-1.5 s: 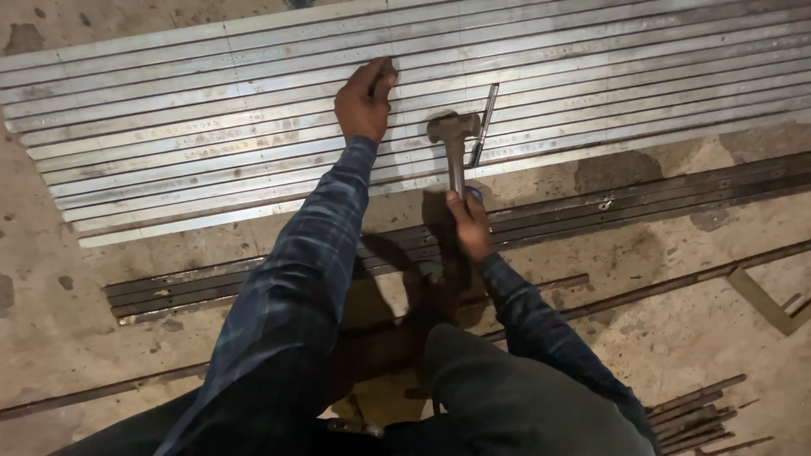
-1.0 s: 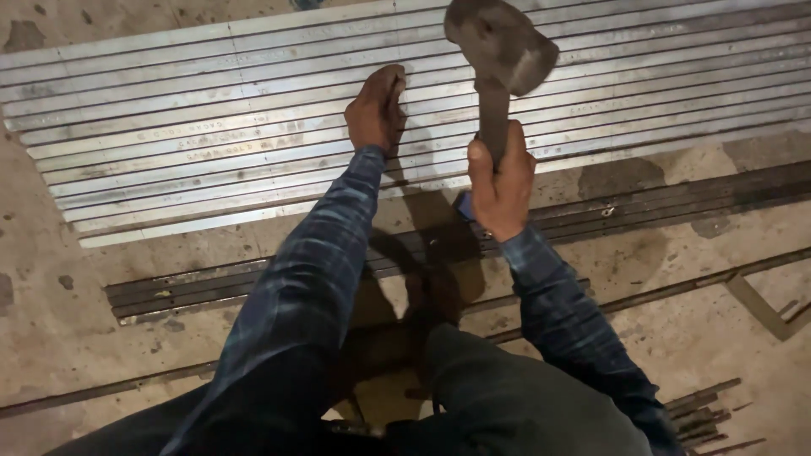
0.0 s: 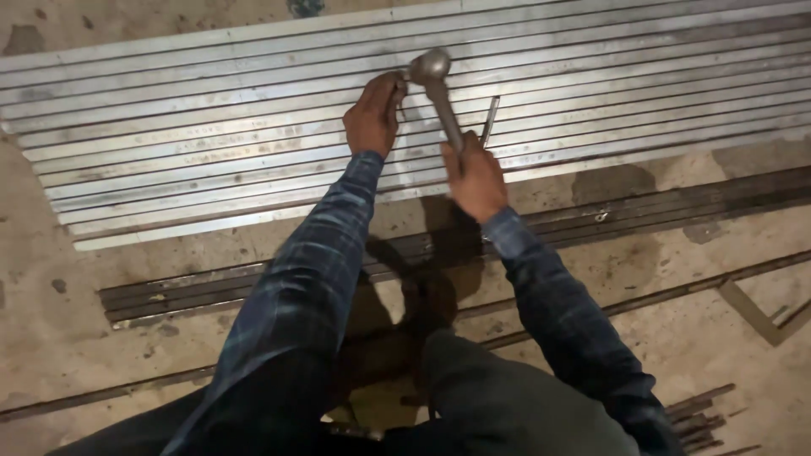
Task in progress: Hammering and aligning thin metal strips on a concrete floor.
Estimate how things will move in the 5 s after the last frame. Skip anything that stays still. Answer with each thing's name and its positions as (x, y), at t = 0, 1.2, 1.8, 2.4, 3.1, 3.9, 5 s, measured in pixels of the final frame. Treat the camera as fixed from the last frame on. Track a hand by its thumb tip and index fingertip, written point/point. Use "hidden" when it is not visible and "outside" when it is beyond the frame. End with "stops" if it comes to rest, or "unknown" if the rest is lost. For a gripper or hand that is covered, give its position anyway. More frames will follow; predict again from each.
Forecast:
metal hammer: (446, 114) (464, 145) (463, 139) (445, 116) (463, 141) (462, 136) (435, 105)
small metal punch: (402, 79) (385, 70) (386, 70) (395, 74) (384, 57) (385, 53) (377, 50)
left hand: (395, 88)/(394, 75) (395, 73)/(391, 58) (395, 77)/(389, 61) (397, 75)/(397, 62) (398, 57)/(392, 44) (397, 53)/(388, 37) (390, 73)/(397, 45)
right hand: (443, 145)/(460, 148) (465, 164)/(455, 183) (461, 164)/(456, 180) (444, 149)/(449, 162) (467, 161)/(453, 181) (467, 159)/(452, 180) (436, 138)/(453, 135)

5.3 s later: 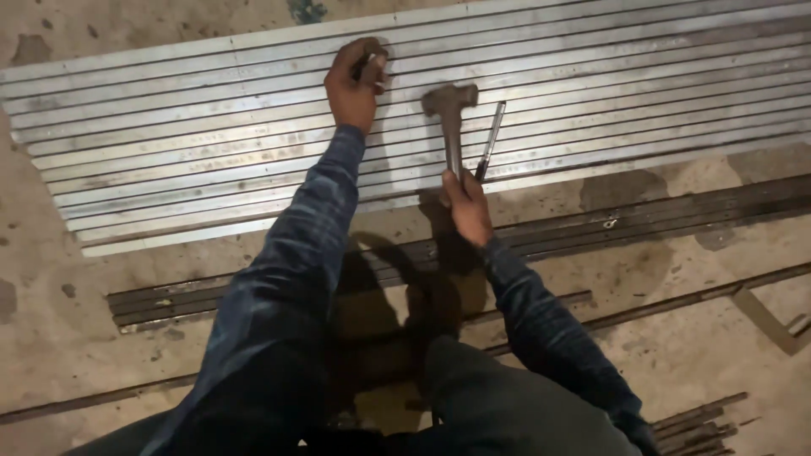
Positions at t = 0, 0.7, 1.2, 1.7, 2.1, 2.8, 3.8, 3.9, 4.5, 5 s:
metal hammer: (452, 142) (460, 154) (457, 153) (454, 153) (475, 92) (439, 118) (371, 119) (370, 122) (367, 123) (401, 112)
small metal punch: (369, 61) (374, 53) (372, 52) (378, 55) (393, 60) (359, 95) hidden hidden hidden hidden
left hand: (379, 59)/(378, 46) (388, 53)/(380, 38) (388, 53)/(378, 39) (385, 61)/(375, 44) (391, 62)/(391, 48) (367, 85)/(364, 84) (305, 57)/(311, 56) (298, 57)/(306, 61) (377, 104)/(373, 105) (436, 69)/(440, 68)
right hand: (446, 173)/(446, 187) (458, 178)/(450, 192) (455, 178)/(448, 193) (452, 183)/(446, 195) (457, 130)/(469, 123) (416, 150)/(424, 155) (368, 178)/(367, 150) (364, 185)/(361, 149) (368, 179)/(360, 170) (439, 211)/(436, 198)

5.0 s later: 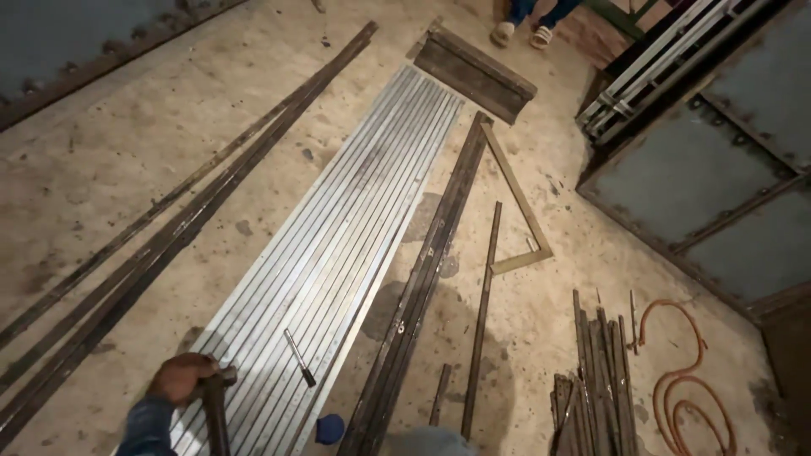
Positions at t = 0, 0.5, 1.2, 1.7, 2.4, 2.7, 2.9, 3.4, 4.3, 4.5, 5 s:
metal hammer: (215, 415) (230, 402) (268, 371) (283, 341) (303, 322) (321, 321) (332, 312) (272, 319) (275, 323) (277, 321) (268, 337)
small metal punch: hidden hidden hidden hidden (245, 286) (242, 289) (236, 293) (210, 318) (204, 323) (214, 323) (214, 329)
silver marker pen with dark cap: (299, 357) (299, 357) (299, 357) (299, 357) (299, 357) (299, 357) (349, 281) (410, 248) stops
left hand: (214, 362)/(217, 358) (241, 364)/(244, 356) (282, 330)/(252, 302) (247, 296)/(241, 286) (256, 283)/(251, 277) (256, 280)/(251, 274) (250, 285)/(246, 280) (227, 309)/(218, 301) (215, 314)/(204, 309) (218, 320)/(212, 312) (220, 336)/(223, 326)
right hand: (309, 450)/(302, 440) (433, 388)/(428, 375) (444, 352)/(443, 338) (292, 327)/(309, 309) (299, 349)/(303, 343) (324, 332)/(323, 338) (334, 323)/(336, 329) (281, 325)/(274, 340) (283, 327)/(265, 346) (274, 334)/(279, 346) (263, 357)/(277, 356)

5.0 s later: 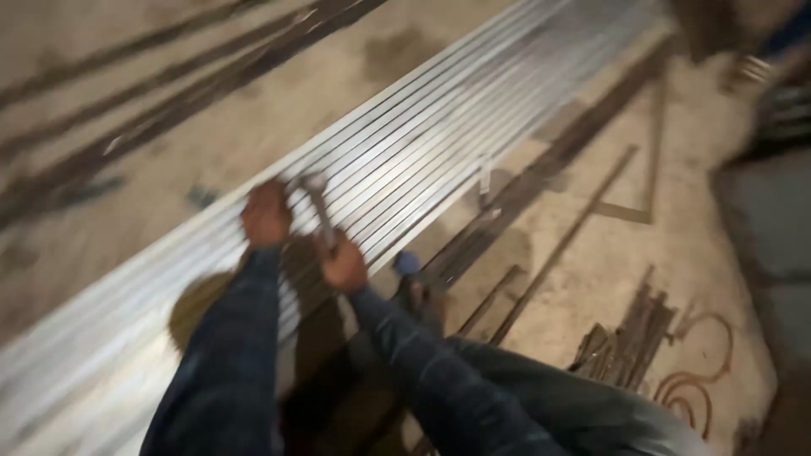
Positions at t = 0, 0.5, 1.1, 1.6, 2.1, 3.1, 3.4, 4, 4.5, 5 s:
metal hammer: (323, 218) (327, 231) (331, 241) (327, 247) (328, 255) (357, 223) (355, 226) (356, 226) (356, 232) (334, 202)
small metal punch: (275, 190) (273, 196) (280, 196) (285, 196) (281, 206) (279, 164) (283, 168) (288, 167) (295, 170) (279, 160)
left hand: (276, 198)/(281, 189) (284, 187)/(274, 176) (293, 191)/(293, 185) (298, 198)/(295, 193) (295, 206)/(289, 200) (297, 166)/(291, 148) (299, 164)/(297, 154) (297, 163)/(292, 147) (298, 170)/(298, 162) (300, 172)/(300, 167)
right hand: (314, 236)/(325, 240) (324, 260)/(333, 260) (329, 236)/(314, 254) (328, 247)/(331, 270) (328, 254)/(330, 279) (363, 225)/(352, 247) (360, 229)/(347, 247) (358, 230)/(349, 250) (360, 232)/(340, 257) (330, 221)/(350, 224)

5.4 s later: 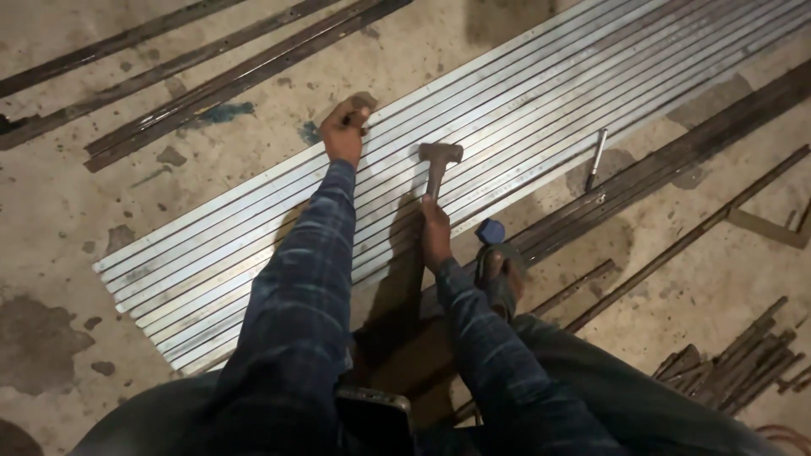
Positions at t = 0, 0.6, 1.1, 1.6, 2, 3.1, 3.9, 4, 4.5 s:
metal hammer: (432, 187) (431, 191) (432, 189) (420, 144) (437, 177) (406, 234) (425, 212) stops
small metal punch: (354, 119) (354, 120) (358, 119) (351, 115) (345, 112) hidden (372, 141) (375, 132) (379, 114)
left hand: (364, 106)/(360, 98) (369, 117)/(359, 106) (365, 118)/(354, 105) (370, 125)/(368, 111) (351, 104)/(352, 110) (387, 145)/(384, 150) (385, 135)/(383, 124) (387, 128)/(385, 115) (395, 113)/(394, 102)
right hand: (428, 197)/(421, 211) (431, 198)/(418, 217) (430, 198)/(421, 218) (406, 164)/(415, 164) (431, 186)/(423, 196) (401, 253)/(402, 257) (413, 227)/(411, 236) (411, 224)/(408, 233) (407, 226)/(401, 229)

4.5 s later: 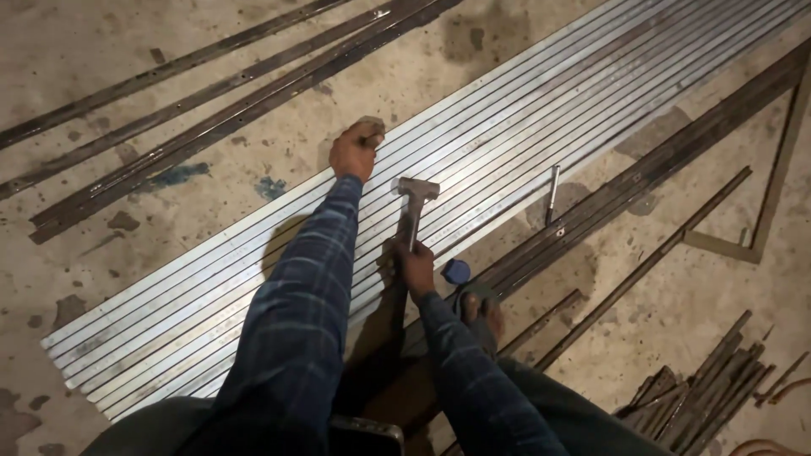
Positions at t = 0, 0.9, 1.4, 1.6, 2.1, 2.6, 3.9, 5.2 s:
metal hammer: (411, 223) (411, 224) (406, 177) (427, 196) (430, 213) (429, 213) (410, 187) (428, 216)
small metal punch: (365, 139) (371, 146) (365, 149) (363, 150) (368, 143) (368, 143) (380, 155) (373, 152)
left hand: (380, 137)/(378, 128) (374, 147)/(374, 137) (380, 149)/(382, 141) (374, 141)/(371, 131) (383, 144)/(382, 133) (381, 146)/(380, 133) (380, 151)/(385, 144) (382, 150)/(384, 142)
right hand: (397, 242)/(392, 246) (412, 234)/(400, 251) (404, 189)/(415, 199) (417, 210)/(417, 227) (430, 226)/(421, 240) (430, 227)/(419, 240) (405, 203)/(414, 205) (430, 230)/(415, 245)

